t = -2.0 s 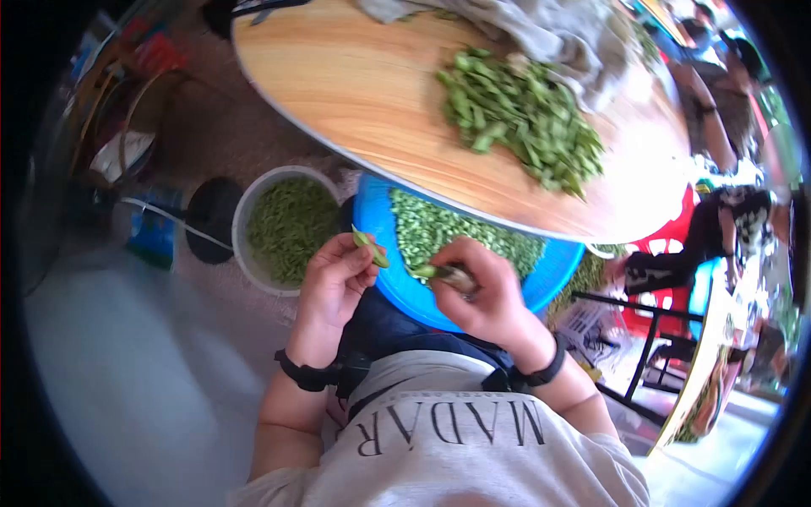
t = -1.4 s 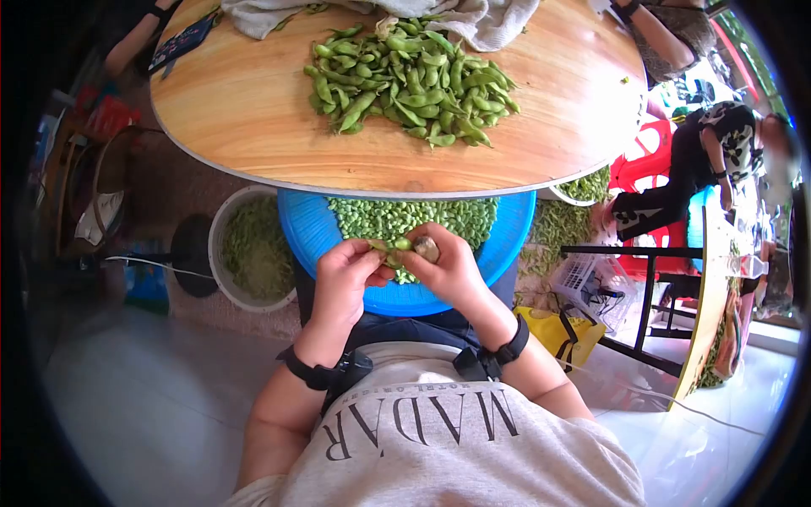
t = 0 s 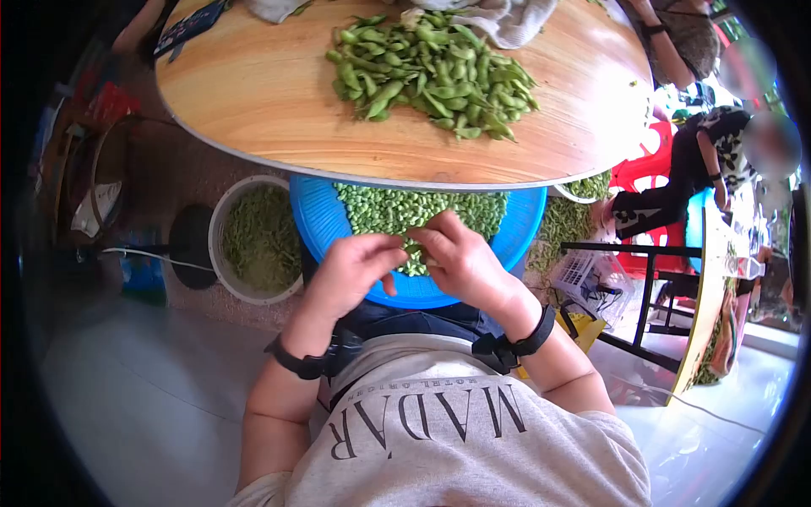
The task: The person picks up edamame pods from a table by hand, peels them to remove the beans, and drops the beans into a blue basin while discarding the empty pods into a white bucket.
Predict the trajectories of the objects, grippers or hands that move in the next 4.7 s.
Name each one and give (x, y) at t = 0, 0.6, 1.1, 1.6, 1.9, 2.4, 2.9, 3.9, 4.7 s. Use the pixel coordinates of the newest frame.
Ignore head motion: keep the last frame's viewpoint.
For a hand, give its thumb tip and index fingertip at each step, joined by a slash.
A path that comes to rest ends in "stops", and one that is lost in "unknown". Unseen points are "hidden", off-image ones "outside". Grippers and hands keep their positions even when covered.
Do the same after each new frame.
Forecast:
green edamame pod: (408, 241) (456, 250) (456, 251) (450, 252) (451, 249) (443, 245) (443, 249) (435, 261) (434, 248)
small whitish wad: hidden hidden (480, 266) hidden hidden hidden (465, 241) (464, 249) (469, 242)
left hand: (397, 252)/(404, 252) (449, 265)/(444, 251) (451, 261)/(450, 249) (446, 262)/(444, 250) (444, 254)/(443, 249) (440, 244)/(443, 254) (442, 255)/(444, 257) (431, 261)/(430, 257) (428, 245)/(429, 244)
right hand: (431, 257)/(413, 234) (479, 240)/(468, 258) (480, 230)/(458, 266) (462, 237)/(457, 263) (464, 233)/(459, 261) (452, 250)/(456, 240) (454, 255)/(455, 245) (450, 260)/(450, 267) (446, 245)/(447, 252)

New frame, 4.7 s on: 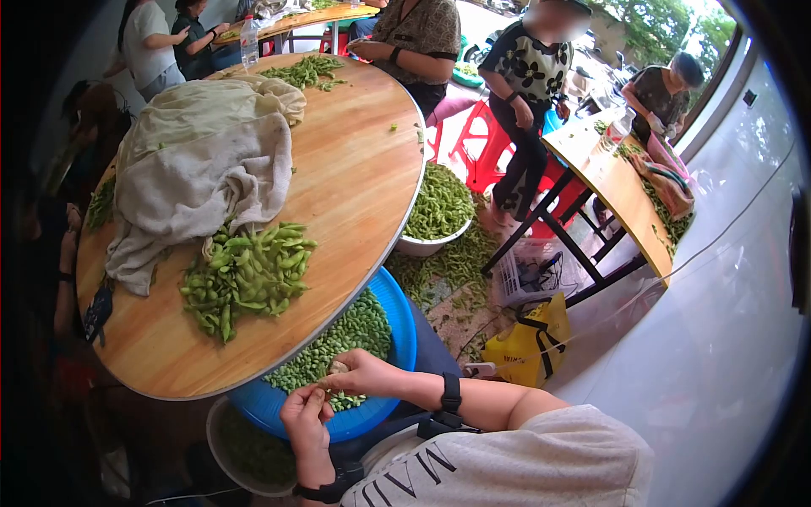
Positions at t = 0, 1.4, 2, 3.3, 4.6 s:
green edamame pod: (322, 388) (330, 397) (276, 415) hidden hidden
green edamame pod: hidden hidden hidden (284, 370) (303, 386)
left hand: (319, 387)/(320, 386) (328, 405)/(333, 402) (274, 426)/(274, 419) (294, 382)/(284, 370) (313, 391)/(309, 400)
right hand: (323, 382)/(332, 384) (331, 399)/(346, 395) (339, 391)/(330, 389) (287, 368)/(295, 379) (303, 375)/(316, 388)

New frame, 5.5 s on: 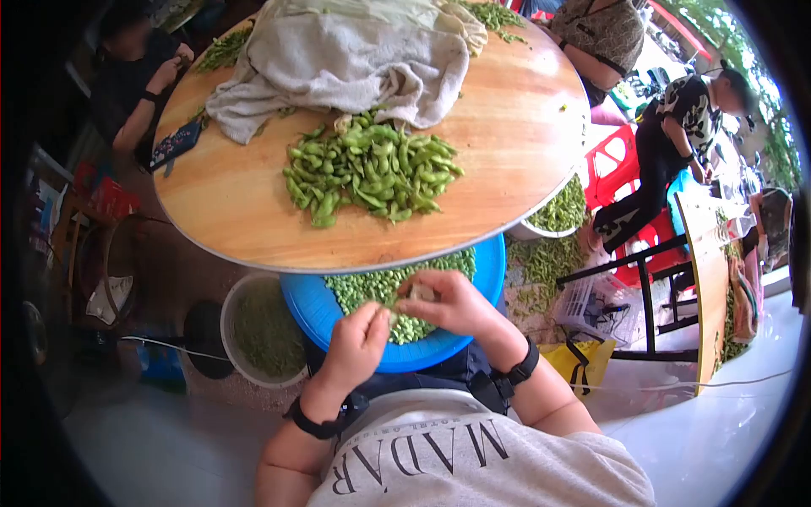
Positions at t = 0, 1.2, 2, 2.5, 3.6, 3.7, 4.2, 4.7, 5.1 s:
green edamame pod: (392, 312) (394, 305) (383, 320) (397, 322) (323, 308) hidden hidden hidden hidden
green edamame pod: hidden hidden hidden hidden hidden hidden (427, 244) (423, 288) (411, 296)
left hand: (385, 313)/(385, 324) (391, 310)/(393, 322) (388, 322)/(388, 332) (395, 323)/(393, 336) (323, 317)/(324, 318) (276, 316)/(273, 309) (398, 265)/(409, 262) (419, 298)/(420, 281) (407, 309)/(408, 296)
right hand: (400, 308)/(401, 296) (418, 301)/(417, 293) (415, 314)/(422, 311) (407, 321)/(406, 320) (412, 303)/(406, 294) (438, 274)/(437, 258) (434, 253)/(439, 246) (439, 265)/(423, 296) (418, 278)/(416, 306)

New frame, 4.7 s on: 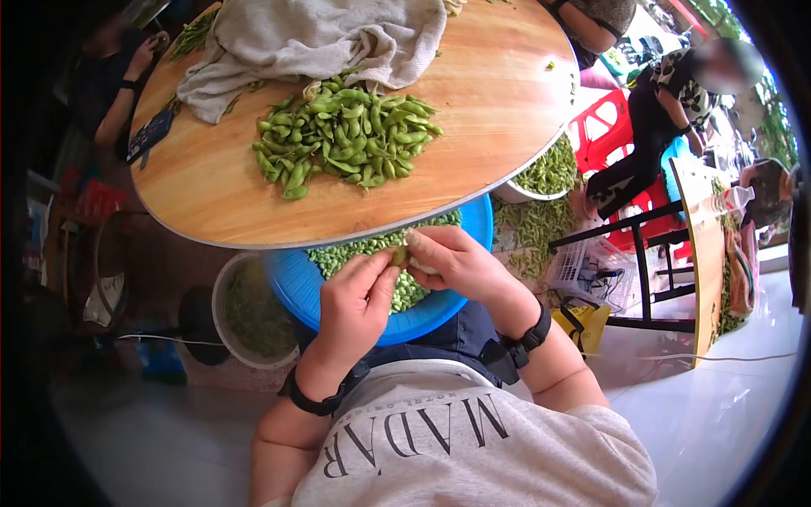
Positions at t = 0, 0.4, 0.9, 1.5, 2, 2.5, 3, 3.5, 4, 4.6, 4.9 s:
green edamame pod: (399, 256) (386, 266) (387, 262) (398, 268) (382, 272) (385, 276) (385, 280) (387, 271) (401, 277) (379, 273) (378, 281)
left hand: (396, 267)/(395, 249) (383, 280)/(383, 266) (382, 278)/(383, 270) (394, 283)/(389, 277) (381, 272)/(378, 277) (385, 277)/(390, 288) (383, 282)/(388, 289) (373, 269)/(376, 262) (392, 271)/(395, 265) (374, 257)/(375, 265) (368, 265)/(368, 269)
right hand: (414, 231)/(400, 266) (393, 245)/(393, 276) (391, 250)/(401, 276) (401, 255)/(409, 280) (388, 271)/(394, 290) (392, 282)/(392, 269) (392, 282)/(397, 272) (398, 263)/(401, 271) (402, 276)/(407, 283) (402, 272)/(408, 270) (385, 293)/(403, 282)

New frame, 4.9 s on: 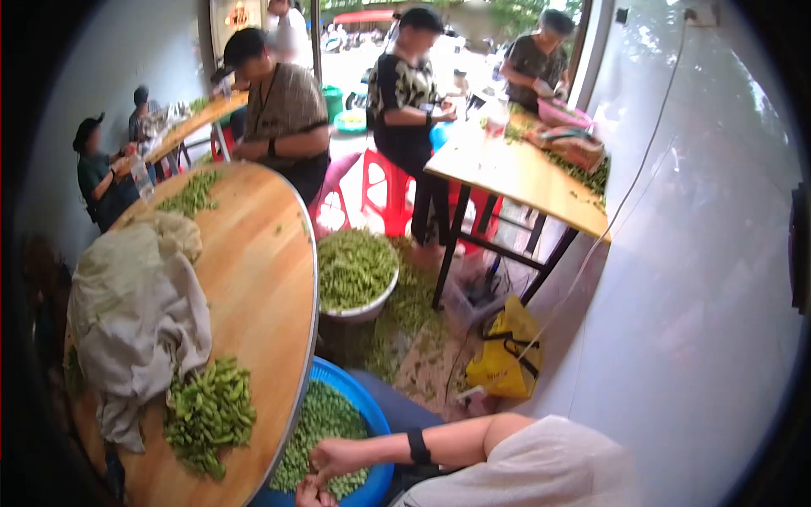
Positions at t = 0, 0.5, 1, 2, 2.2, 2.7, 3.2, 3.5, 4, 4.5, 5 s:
green edamame pod: hidden hidden (227, 387) (286, 473) (285, 475) (289, 476) (293, 480) (294, 483) stops
left hand: (300, 474)/(302, 477) outside outside/(282, 504) (294, 481)/(286, 478) (292, 483)/(286, 480) (295, 485)/(289, 482) (300, 488)/(294, 484) (298, 488)/(293, 485) (301, 489)/(302, 487) (303, 489)/(302, 490) (296, 493)/(302, 490)
right hand: (320, 485)/(326, 468) (327, 467)/(325, 463) (237, 395)/(231, 388) (273, 461)/(294, 476) (272, 462)/(291, 477) (277, 464)/(297, 476) (282, 469)/(302, 480) (283, 472)/(303, 482) (287, 473)/(305, 484) (289, 476)/(311, 484) (297, 474)/(300, 472)

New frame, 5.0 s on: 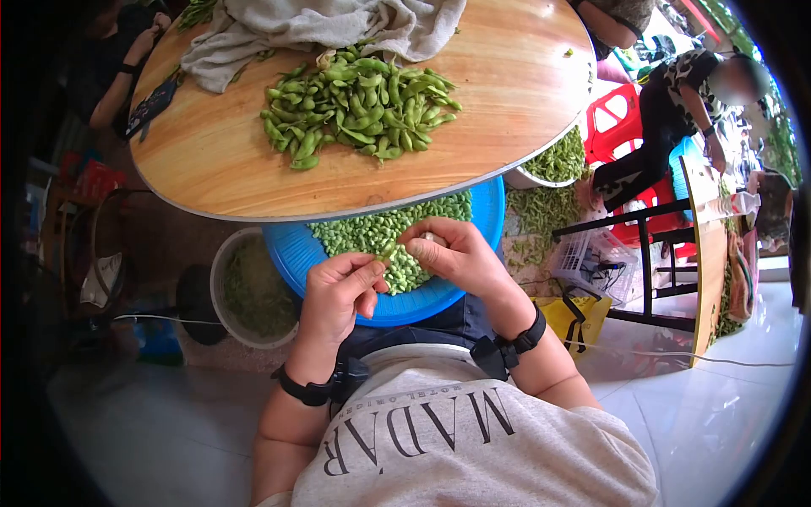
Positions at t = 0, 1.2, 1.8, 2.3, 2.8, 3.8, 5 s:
green edamame pod: (387, 256) (399, 245) (389, 239) (385, 242) (329, 267) hidden hidden
green edamame pod: hidden hidden hidden hidden hidden (347, 285) (407, 298)
small whitish wad: (432, 238) (433, 228) (434, 229) (429, 229) (412, 241) hidden (433, 288)
left hand: (377, 262)/(384, 264) (392, 253)/(399, 251) (395, 239)/(400, 238) (398, 243)/(400, 240) (338, 270)/(339, 271) (345, 297)/(350, 302) (399, 304)/(404, 310)
right hand: (408, 245)/(402, 245) (411, 238)/(407, 237) (407, 234)/(409, 227) (409, 232)/(406, 239) (393, 253)/(395, 254) (351, 288)/(359, 287) (409, 309)/(417, 307)

